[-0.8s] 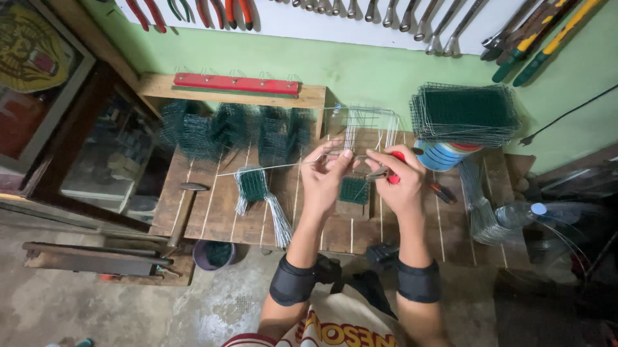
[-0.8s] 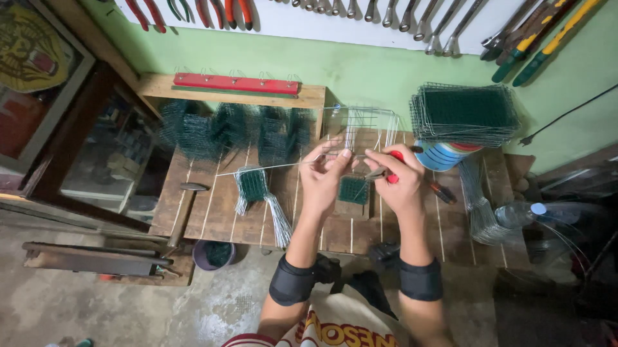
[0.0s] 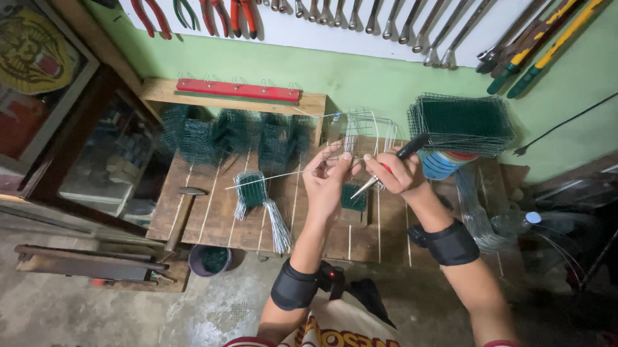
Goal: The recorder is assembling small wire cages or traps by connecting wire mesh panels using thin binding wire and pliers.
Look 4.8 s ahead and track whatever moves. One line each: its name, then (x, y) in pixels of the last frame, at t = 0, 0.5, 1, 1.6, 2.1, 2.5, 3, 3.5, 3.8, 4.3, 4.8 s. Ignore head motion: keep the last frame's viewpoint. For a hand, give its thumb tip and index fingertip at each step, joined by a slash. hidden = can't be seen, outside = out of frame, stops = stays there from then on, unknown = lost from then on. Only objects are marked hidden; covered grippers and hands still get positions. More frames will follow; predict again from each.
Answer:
red-handled needle-nose pliers: (384, 169) (409, 138) (385, 160) (388, 160) (389, 162) (397, 167) (390, 167) (381, 168) (371, 169) (367, 170) (374, 168)
long bent silver wire: (309, 171) (325, 163) (325, 107) (333, 107) (337, 113) (338, 111) (330, 129) (328, 119) (326, 122) (324, 129) (324, 127)
left hand: (346, 156)/(341, 142) (346, 162)/(339, 146) (348, 157)/(339, 136) (355, 163)/(347, 144) (355, 159)/(349, 150) (358, 158)/(351, 151) (358, 163)/(351, 155) (356, 163)/(347, 150) (355, 161)/(346, 150) stops
right hand: (368, 160)/(368, 155) (383, 133)/(383, 130) (367, 162)/(363, 156) (370, 164)/(371, 156) (369, 164)/(371, 158) (368, 161)/(391, 154) (370, 163)/(372, 161) (373, 167)/(371, 161) (369, 171)/(362, 170) (367, 170)/(361, 187) (369, 168)/(375, 161)

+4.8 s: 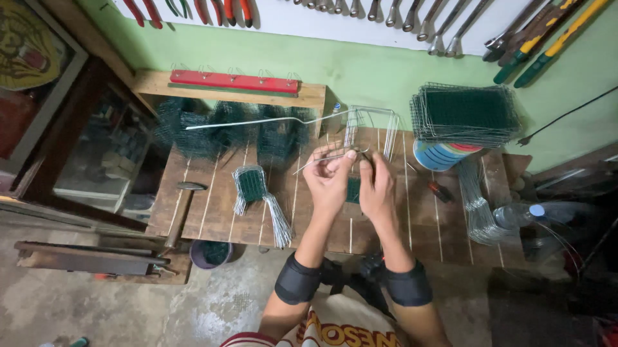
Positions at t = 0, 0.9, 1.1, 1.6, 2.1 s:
red-handled needle-nose pliers: (370, 161) (378, 160) (377, 161) (376, 165) (383, 170)
long bent silver wire: (319, 119) (319, 118) (318, 119) (318, 127) (318, 131)

